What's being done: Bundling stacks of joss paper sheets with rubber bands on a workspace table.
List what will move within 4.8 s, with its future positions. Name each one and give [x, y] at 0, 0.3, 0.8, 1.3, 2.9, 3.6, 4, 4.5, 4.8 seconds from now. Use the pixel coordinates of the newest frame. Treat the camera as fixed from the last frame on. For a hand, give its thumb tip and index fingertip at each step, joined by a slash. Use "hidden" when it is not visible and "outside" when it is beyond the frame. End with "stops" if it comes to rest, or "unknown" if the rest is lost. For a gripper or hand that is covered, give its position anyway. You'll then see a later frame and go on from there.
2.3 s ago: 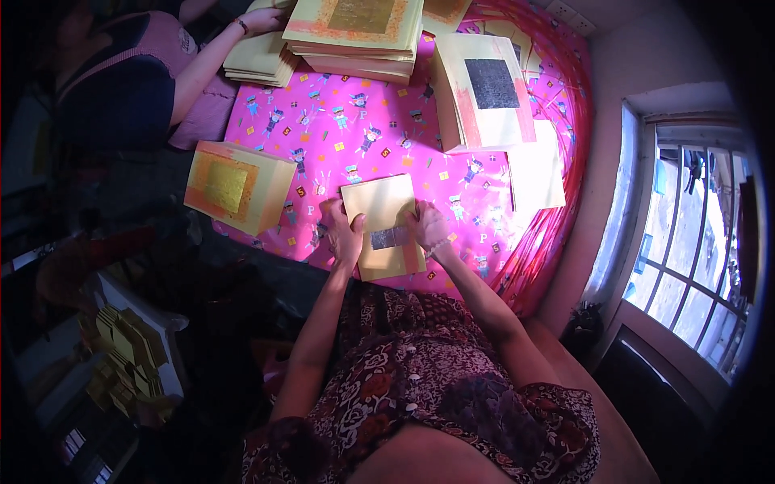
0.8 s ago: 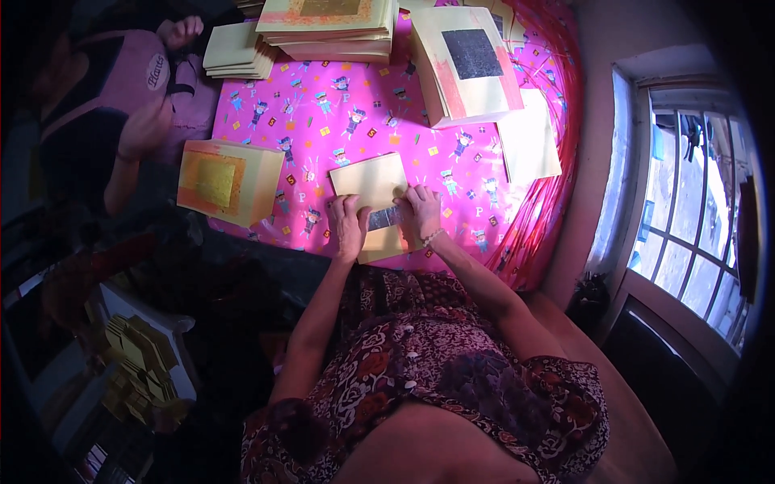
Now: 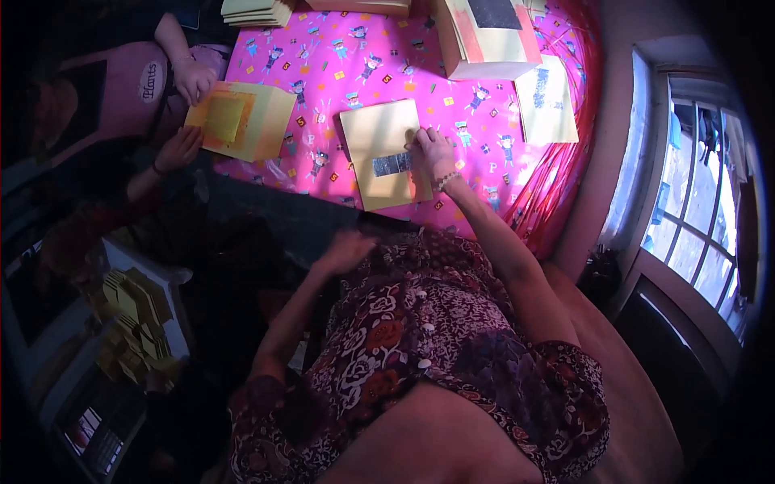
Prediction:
yellow joss paper packet with silver foil: [380, 131] [382, 130] [380, 132] [379, 129] [478, 144] stops
left hand: [368, 231]/[371, 222] [299, 210]/[303, 200] [303, 210]/[309, 200] [354, 145]/[363, 144] [294, 220]/[304, 204] [303, 208]/[307, 198] [395, 210]/[387, 186] [396, 204]/[389, 184] [390, 205]/[382, 194]
right hand: [409, 146]/[419, 139] [410, 144]/[419, 139] [411, 150]/[416, 138] [412, 147]/[408, 140] [489, 160]/[473, 149] [467, 169]/[462, 164] [414, 205]/[410, 182] [421, 196]/[412, 184] [417, 197]/[414, 191]

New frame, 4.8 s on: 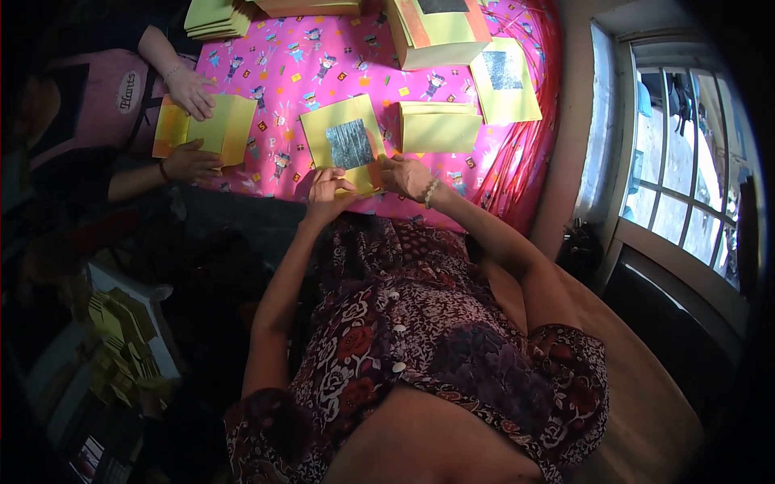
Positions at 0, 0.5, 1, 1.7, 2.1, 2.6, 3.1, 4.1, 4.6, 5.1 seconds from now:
yellow joss paper packet with silver foil: [346, 146] [347, 146] [347, 146] [348, 144] [338, 147] [345, 146] [340, 127] stops
left hand: [359, 197]/[350, 187] [359, 191]/[352, 185] [358, 190]/[349, 184] [346, 193]/[342, 183] [331, 185]/[326, 178] [321, 158]/[317, 153] [322, 144]/[314, 145] [324, 144]/[309, 147] [329, 142]/[321, 139] [346, 147]/[335, 144]
right hand: [387, 188]/[383, 183] [381, 181]/[388, 177] [380, 182]/[386, 177] [371, 183]/[374, 173] [367, 172]/[365, 160] [379, 156]/[383, 142] [371, 135]/[383, 136] [374, 137]/[385, 130] [372, 138]/[385, 129] [364, 138]/[374, 130]

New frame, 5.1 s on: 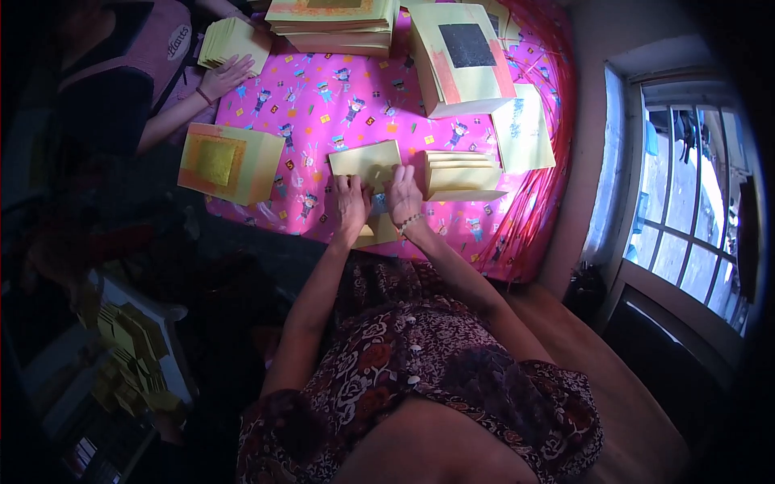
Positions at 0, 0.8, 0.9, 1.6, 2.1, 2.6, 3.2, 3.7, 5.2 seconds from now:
yellow joss paper packet with silver foil: [366, 167] [368, 169] [369, 168] [367, 165] [358, 193] [449, 171] [451, 172] [451, 173] [459, 174]
yellow joss paper packet with silver foil: [378, 218] [378, 218] [378, 218] [378, 218] [378, 218] [378, 218] [378, 218] [378, 218] [375, 191]
left hand: [369, 189]/[360, 185] [358, 196]/[355, 193] [352, 197]/[350, 195] [337, 178]/[333, 184] [324, 209]/[327, 203] [418, 185]/[419, 182] [424, 185]/[420, 181] [426, 185]/[415, 176] [376, 237]/[371, 225]
right hand: [387, 181]/[395, 174] [384, 194]/[386, 188] [383, 193]/[385, 187] [376, 191]/[374, 184] [428, 228]/[429, 217] [482, 160]/[472, 163] [477, 172]/[481, 171] [476, 174]/[484, 170] [401, 223]/[394, 217]

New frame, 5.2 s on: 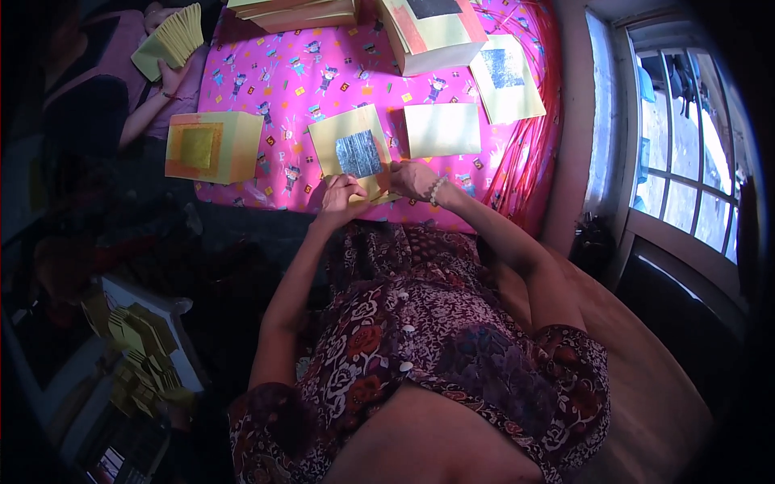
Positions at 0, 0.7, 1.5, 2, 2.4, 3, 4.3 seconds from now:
yellow joss paper packet with silver foil: [354, 155] [350, 159] [346, 174] [335, 159] [338, 155] stops
left hand: [368, 204]/[362, 193] [335, 186]/[323, 183] [327, 200]/[319, 192] [325, 190]/[318, 177] [333, 175]/[326, 177] [332, 169]/[323, 173] [355, 177]/[336, 165]
right hand: [393, 188]/[385, 182] [384, 188]/[392, 168] [389, 188]/[386, 176] [385, 160]/[392, 155] [381, 153]/[392, 151] [381, 151]/[391, 149] [369, 165]/[376, 156]

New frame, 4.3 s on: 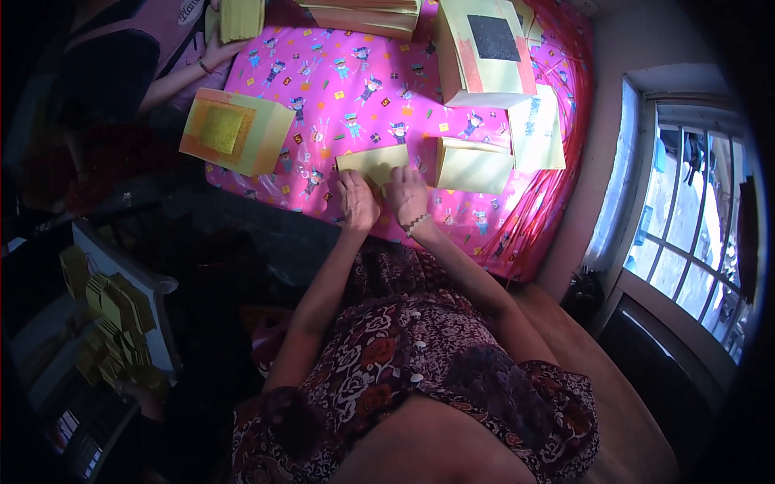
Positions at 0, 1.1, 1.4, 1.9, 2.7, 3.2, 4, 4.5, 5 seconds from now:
yellow joss paper packet with silver foil: [374, 171] [372, 174] [376, 172] [369, 168] [469, 167] [480, 162] stops
left hand: [373, 191]/[357, 176] [352, 201]/[352, 199] [351, 197]/[342, 191] [341, 186]/[335, 178] [425, 174]/[421, 159] [434, 160]/[423, 137] [566, 286]/[570, 285] [571, 282]/[573, 278] [611, 361]/[608, 347]
right hand: [390, 182]/[398, 175] [391, 198]/[393, 190] [377, 197]/[374, 187] [380, 191]/[381, 180] [482, 183]/[495, 177] [496, 189]/[510, 185] [546, 308]/[568, 326] [548, 307]/[572, 322] [554, 314]/[557, 336]

